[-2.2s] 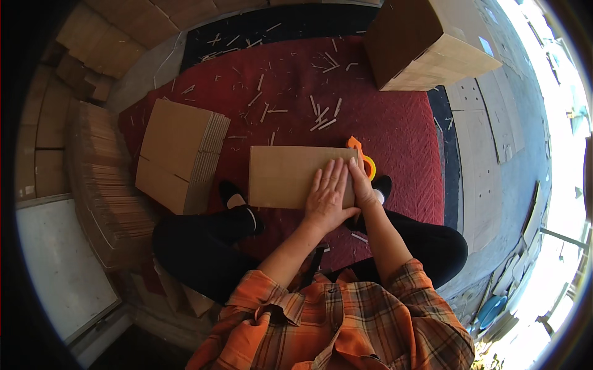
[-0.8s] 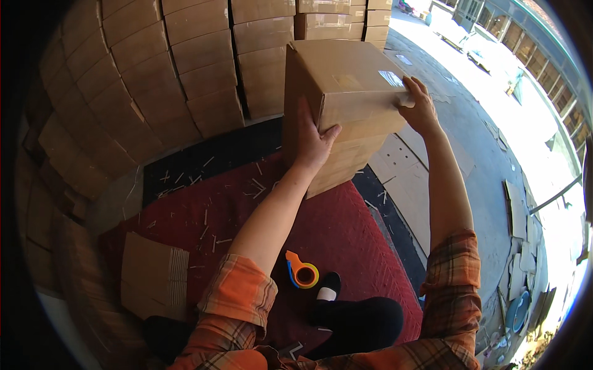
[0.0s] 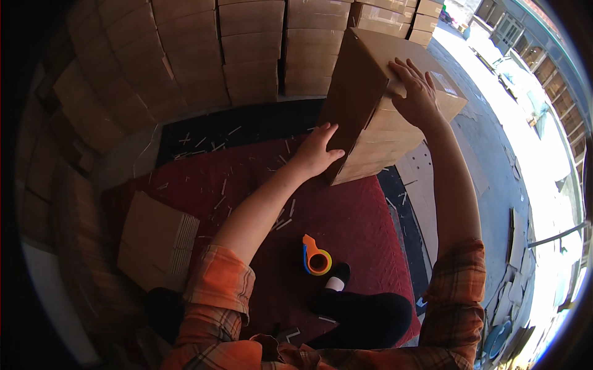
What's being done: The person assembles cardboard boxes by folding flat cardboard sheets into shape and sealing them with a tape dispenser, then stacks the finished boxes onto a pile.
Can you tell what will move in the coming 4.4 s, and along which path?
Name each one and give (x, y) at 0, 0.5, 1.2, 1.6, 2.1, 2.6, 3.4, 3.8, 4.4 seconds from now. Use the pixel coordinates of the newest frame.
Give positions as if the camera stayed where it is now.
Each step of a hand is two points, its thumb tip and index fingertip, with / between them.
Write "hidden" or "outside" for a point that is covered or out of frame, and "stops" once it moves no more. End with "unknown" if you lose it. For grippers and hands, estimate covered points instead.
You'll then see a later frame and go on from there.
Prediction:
taped brown cardboard box: (398, 81) (377, 76) (391, 97) stops
foldable brown cardboard box: (151, 240) (151, 240) (156, 239) (151, 241) (131, 230) (242, 266) (260, 265) (258, 268) (251, 268)
left hand: (340, 153)/(330, 123) (159, 258)/(149, 248) (171, 294)/(158, 281) (160, 294)/(152, 284) (107, 257)/(113, 262) (238, 323)/(235, 323) (252, 259)/(243, 241) (230, 278)/(219, 256) (269, 318)/(258, 302)
right hand: (395, 91)/(392, 64) (415, 88)/(399, 59) (325, 257)/(314, 241) (307, 273)/(301, 259) (297, 274)/(290, 260) (250, 283)/(258, 263) (264, 291)/(277, 273) (285, 281)/(287, 263) (278, 263)/(280, 247)

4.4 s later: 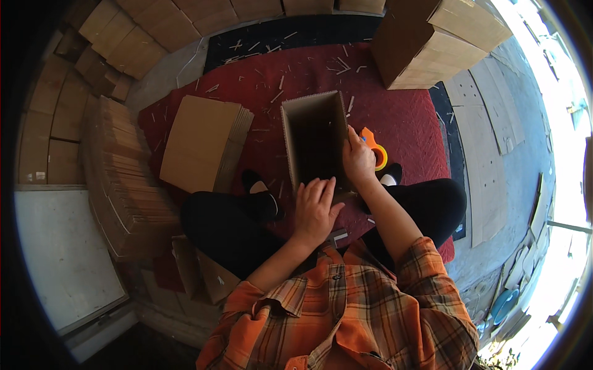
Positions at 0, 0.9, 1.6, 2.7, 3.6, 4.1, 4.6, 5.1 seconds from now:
orange and blue tape dispenser: (374, 151) (374, 151) (374, 151) (374, 151) (374, 151) (374, 151) (335, 106) (312, 116)
left hand: (334, 199)/(327, 177) (330, 168)/(324, 175) (317, 158)/(305, 129) (307, 152)/(290, 131) (328, 165)/(316, 141) (328, 168)/(315, 145) (332, 163)/(320, 145) (336, 162)/(323, 143)
right hand: (346, 141)/(349, 126) (311, 114)/(302, 90) (320, 133)/(316, 117) (320, 139)/(327, 117) (346, 135)/(351, 124) (363, 159)/(373, 158) (343, 97)/(349, 102) (320, 106)/(315, 99)

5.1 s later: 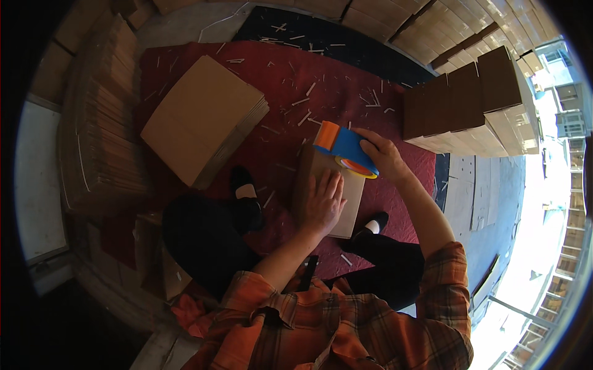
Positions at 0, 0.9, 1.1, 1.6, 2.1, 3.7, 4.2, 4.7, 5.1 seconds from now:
orange and blue tape dispenser: (346, 150) (341, 149) (338, 151) (304, 147) (296, 151) (339, 153) (363, 163) (391, 176) (397, 184)
left hand: (344, 200)/(340, 177) (341, 189)/(322, 169) (354, 211)/(342, 177) (355, 208)/(346, 176) unknown
right hand: (360, 144)/(355, 133) (352, 143)/(346, 129) (348, 146)/(343, 128) (291, 150)/(284, 137) (283, 152)/(287, 150) (347, 173)/(334, 151) (372, 180)/(358, 159) (400, 192)/(392, 172) (404, 202)/(398, 185)

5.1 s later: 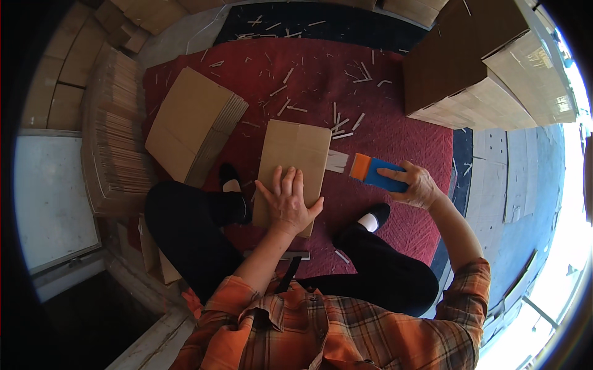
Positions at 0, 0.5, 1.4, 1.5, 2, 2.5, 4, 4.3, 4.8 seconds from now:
orange and blue tape dispenser: (380, 173) (354, 164) (357, 166) (365, 176) (324, 221) (302, 221) (305, 207) (304, 207) (337, 219)
left hand: (318, 200)/(298, 171) (321, 200)/(301, 172) (326, 197)/(306, 170) (320, 193)/(303, 170) (269, 198)/(294, 198) (266, 192)/(267, 195) (261, 190)/(270, 187) (291, 220)/(262, 174) (288, 218)/(265, 173)
right hand: (393, 194)/(382, 173) (363, 179)/(350, 159) (359, 182)/(359, 161) (368, 187)/(372, 158) (329, 241)/(344, 208) (301, 230)/(320, 214) (300, 208)/(324, 203) (296, 209)/(321, 196) (337, 224)/(352, 211)

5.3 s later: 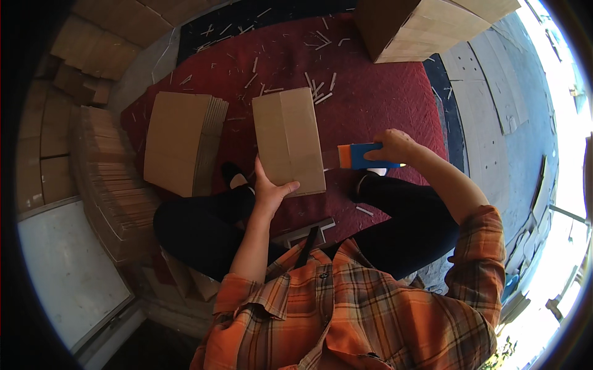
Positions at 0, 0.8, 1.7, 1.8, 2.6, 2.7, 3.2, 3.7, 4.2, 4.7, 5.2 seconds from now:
foldable brown cardboard box: (289, 142) (290, 144) (294, 147) (294, 147) (294, 147) (294, 147) (294, 147) (294, 147) (290, 147) (277, 150) (284, 151)
orange and blue tape dispenser: (367, 155) (344, 139) (291, 101) (300, 114) (304, 159) (300, 159) (280, 154) stops
left hand: (299, 185)/(266, 151) (283, 162)/(258, 151) (311, 170)/(325, 184) (281, 159)/(301, 163) (274, 151)/(281, 151) (272, 150)/(276, 150) (227, 154)/(227, 155) (250, 150)/(250, 152) (241, 157)/(250, 149) (276, 170)/(243, 146) (283, 181)/(243, 147)
right hand: (368, 157)/(376, 148) (334, 141)/(342, 139) (303, 108)/(313, 93) (314, 113)/(326, 102) (315, 155)/(330, 144) (312, 156)/(327, 145) (286, 150)/(306, 141) (281, 151)/(303, 141) (286, 147)/(310, 139) (278, 148)/(301, 137) (276, 149)/(299, 136)

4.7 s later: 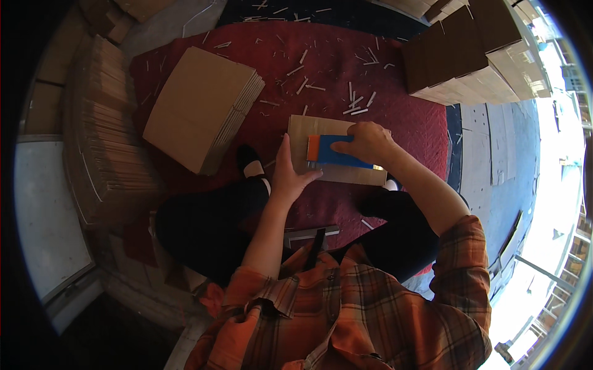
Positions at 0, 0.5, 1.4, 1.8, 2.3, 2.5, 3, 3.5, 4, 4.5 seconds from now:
foldable brown cardboard box: (336, 150) (342, 153) (348, 151) (346, 150) (351, 149) (351, 149) (345, 149) (339, 150) (325, 147) (337, 136)
orange and blue tape dispenser: (342, 151) (350, 153) (420, 158) (422, 158) (430, 161) (416, 158) (389, 142) (391, 152) stops
left hand: (317, 168)/(286, 134) (315, 180)/(287, 135) (319, 187)/(301, 138) (376, 190)/(369, 144) stops
right hand: (334, 148)/(353, 143) (332, 148)/(350, 142) (406, 157)/(412, 156) (405, 158)/(410, 156) (416, 162)/(420, 161) (400, 161)/(406, 159) (370, 143)/(378, 146) (380, 133)/(378, 123) (371, 161)/(372, 157) (352, 99)/(338, 105)

